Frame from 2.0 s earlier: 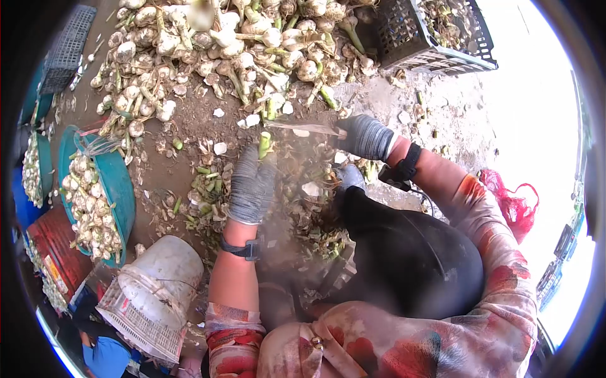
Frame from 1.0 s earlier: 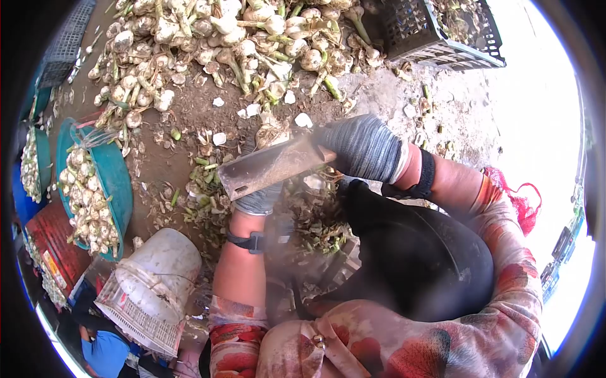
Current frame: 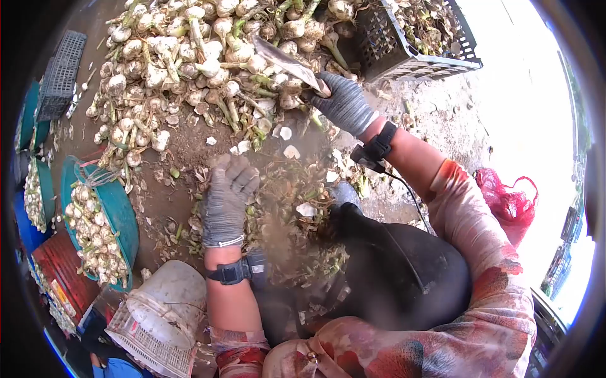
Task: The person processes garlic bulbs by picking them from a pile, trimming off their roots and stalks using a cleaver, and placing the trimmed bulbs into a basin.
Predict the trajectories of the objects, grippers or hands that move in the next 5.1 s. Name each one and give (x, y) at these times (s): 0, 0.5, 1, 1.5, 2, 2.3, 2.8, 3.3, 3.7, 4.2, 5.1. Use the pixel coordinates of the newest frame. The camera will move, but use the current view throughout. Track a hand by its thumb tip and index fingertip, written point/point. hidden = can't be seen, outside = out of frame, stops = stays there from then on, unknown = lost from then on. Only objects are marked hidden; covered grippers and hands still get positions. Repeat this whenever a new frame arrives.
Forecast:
steel cleaver: (289, 64) (305, 150) (331, 78) (290, 112) (277, 183) (275, 206) (273, 167) (265, 134) (264, 185) (327, 79) (286, 81)
garlic bulb with stalk: (289, 100) (247, 156) hidden hidden hidden hidden hidden hidden hidden hidden hidden
garlic bulb with stalk: hidden hidden hidden hidden (269, 160) (272, 174) (267, 189) (287, 183) (256, 176) hidden hidden
left hand: (213, 170)/(230, 157) (262, 164)/(267, 148) (102, 267)/(98, 264) (288, 209)/(266, 168) (292, 186)/(278, 166) (281, 201)/(279, 185) (293, 190)/(266, 162) (296, 188)/(272, 160) (283, 185)/(275, 169) (87, 266)/(88, 257) (126, 323)/(118, 318)
right hand: (307, 96)/(310, 83) (322, 170)/(314, 152) (342, 108)/(349, 90) (312, 147)/(318, 139) (324, 181)/(319, 166) (325, 188)/(315, 178) (312, 174)/(313, 160) (296, 179)/(295, 169) (305, 195)/(296, 165) (358, 89)/(354, 78) (296, 110)/(306, 102)

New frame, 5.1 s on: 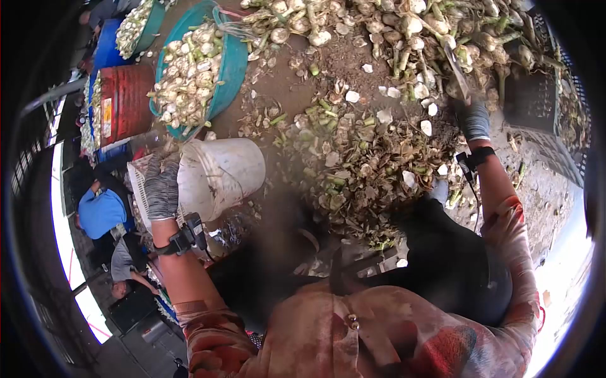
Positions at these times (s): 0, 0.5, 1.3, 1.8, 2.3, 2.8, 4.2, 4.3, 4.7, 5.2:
steel cleaver: (457, 73) (422, 91) (429, 113) (424, 105) (439, 106) (423, 110) (475, 31) (501, 49) (459, 92) (416, 104)
garlic bulb with stalk: hidden (419, 116) (406, 136) (420, 138) (407, 149) (407, 118) hidden hidden hidden hidden
garlic bulb with stalk: hidden hidden hidden hidden hidden hidden (456, 43) (456, 43) (410, 86) (382, 105)
left hand: (172, 158)/(166, 149) (429, 126)/(433, 115) (424, 156)/(414, 114) (406, 112)/(413, 110) (415, 155)/(415, 136) (418, 130)/(421, 117) (364, 75)/(372, 74) (399, 84)/(407, 89) (412, 89)/(421, 84) (398, 111)/(400, 98)
right hand: (451, 100)/(460, 100) (415, 136)/(423, 133) (457, 140)/(459, 136) (423, 154)/(425, 129) (442, 149)/(447, 135) (436, 144)/(439, 135) (466, 58)/(471, 58) (478, 70)/(475, 71) (452, 128)/(452, 120) (448, 138)/(457, 122)

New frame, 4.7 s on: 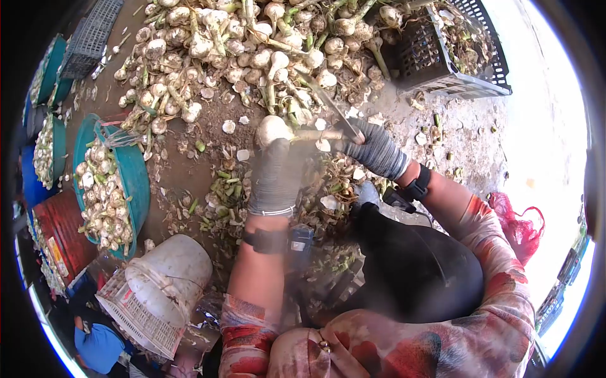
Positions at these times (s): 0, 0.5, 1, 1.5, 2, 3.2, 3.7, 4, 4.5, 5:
steel cleaver: (329, 102) (287, 146) (291, 184) (290, 136) (345, 111) (285, 182) (328, 127) (295, 108) (309, 154) (332, 132)
garlic bulb with stalk: (274, 132) (256, 166) (278, 166) (304, 165) (128, 204) hidden hidden hidden hidden hidden
garlic bulb with stalk: hidden hidden hidden hidden hidden (279, 161) (284, 173) (300, 164) (242, 187) hidden
left hand: (273, 138)/(285, 121) (275, 161)/(274, 145) (292, 184)/(285, 165) (286, 154)/(295, 145) (107, 212)/(108, 194) (281, 183)/(284, 170) (303, 176)/(282, 157) (307, 165)/(290, 146) (239, 183)/(239, 175) (310, 142)/(300, 128)
right hand: (337, 144)/(335, 133) (334, 160)/(336, 137) (337, 163)/(325, 150) (315, 183)/(307, 152) (366, 137)/(368, 132) (329, 177)/(324, 167) (346, 148)/(351, 141) (304, 169)/(297, 153) (346, 163)/(349, 154) (352, 154)/(356, 147)

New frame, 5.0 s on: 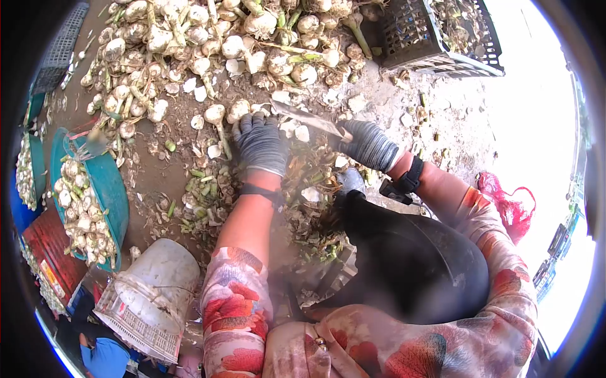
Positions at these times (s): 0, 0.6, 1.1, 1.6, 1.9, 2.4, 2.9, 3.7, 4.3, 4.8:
steel cleaver: (309, 119) (300, 118) (299, 111) (310, 103) (289, 112) (298, 109) (243, 171) (273, 75) (310, 136) (302, 127)
garlic bulb with stalk: (215, 114) (215, 114) (215, 114) (215, 114) (215, 114) (218, 110) (234, 145) (268, 155) hidden hidden
small garlic bulb with stalk: hidden hidden hidden hidden hidden hidden hidden hidden (255, 183) (166, 216)
left hand: (285, 131)/(273, 117) (83, 269)/(84, 265) (243, 148)/(239, 125) (155, 182)/(149, 174) (119, 294)/(106, 294) (229, 113)/(213, 113) (252, 159)/(222, 133) (278, 153)/(248, 130) (243, 171)/(259, 157) (134, 227)/(145, 177)
right hand: (333, 143)/(337, 134) (320, 145)/(323, 136) (320, 139)/(325, 129) (327, 135)/(326, 128) (310, 144)/(310, 133) (322, 133)/(329, 125) (294, 159)/(292, 150) (280, 146)/(276, 138) (309, 158)/(307, 147) (328, 148)/(331, 143)

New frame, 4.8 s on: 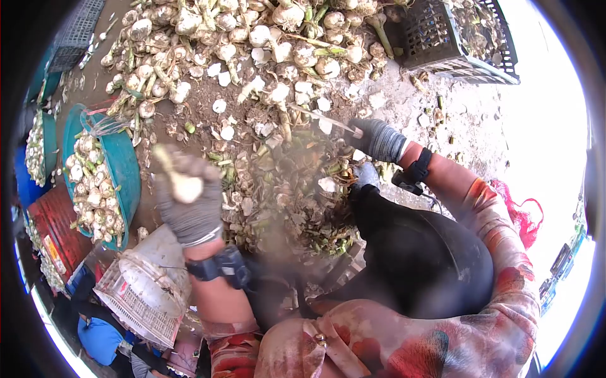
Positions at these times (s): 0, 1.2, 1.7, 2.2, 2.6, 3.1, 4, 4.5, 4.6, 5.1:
steel cleaver: (324, 118) (280, 172) (330, 83) (283, 127) (319, 112) (366, 59) (333, 106) (265, 132) (263, 145) (284, 165)
garlic bulb with stalk: (276, 94) (284, 134) (299, 149) (304, 153) (235, 161) hidden hidden hidden hidden hidden
garlic bulb with stalk: hidden hidden hidden hidden hidden hidden hidden (252, 115) (253, 124) (276, 139)
left hand: (151, 195)/(168, 147) (289, 156)/(292, 141) (329, 169)/(295, 130) (301, 135)/(303, 125) (236, 153)/(236, 150) (138, 126)/(125, 115) (271, 107)/(249, 90) (267, 136)/(267, 114) (269, 147)/(266, 128) (292, 163)/(277, 137)
right hand: (347, 140)/(350, 135) (340, 156)/(326, 144) (339, 115)/(340, 109) (312, 160)/(309, 135) (350, 130)/(355, 123) (369, 91)/(372, 89) (357, 131)/(358, 123) (320, 134)/(319, 119) (320, 142)/(314, 128) (333, 137)/(322, 124)

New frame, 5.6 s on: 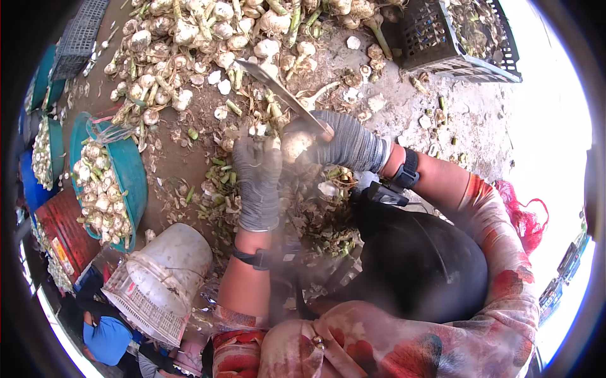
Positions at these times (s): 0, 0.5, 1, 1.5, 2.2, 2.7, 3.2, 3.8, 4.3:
steel cleaver: (282, 94) (311, 121) (291, 125) (266, 176) (284, 86) (316, 123) (300, 79) (277, 182) (324, 105)
garlic bulb with stalk: (297, 145) (187, 179) hidden hidden hidden hidden hidden hidden hidden
garlic bulb with stalk: (228, 138) (228, 138) (236, 139) (263, 148) (288, 142) (272, 154) hidden hidden hidden
garlic bulb with stalk: (274, 145) (274, 145) (274, 145) hidden hidden hidden (266, 141) (277, 142) (283, 166)
left hand: (299, 152)/(267, 125) (169, 176)/(169, 158) (251, 141)/(229, 134) (278, 172)/(252, 145) (294, 164)/(260, 127) (277, 156)/(274, 147) (286, 151)/(272, 130) (284, 164)/(278, 142) (286, 172)/(269, 144)
right hand: (297, 157)/(290, 133) (338, 141)/(340, 134) (321, 142)/(327, 131) (315, 167)/(310, 157) (297, 154)/(296, 133) (339, 148)/(349, 135) (301, 132)/(312, 146) (337, 166)/(326, 157) (356, 114)/(359, 110)

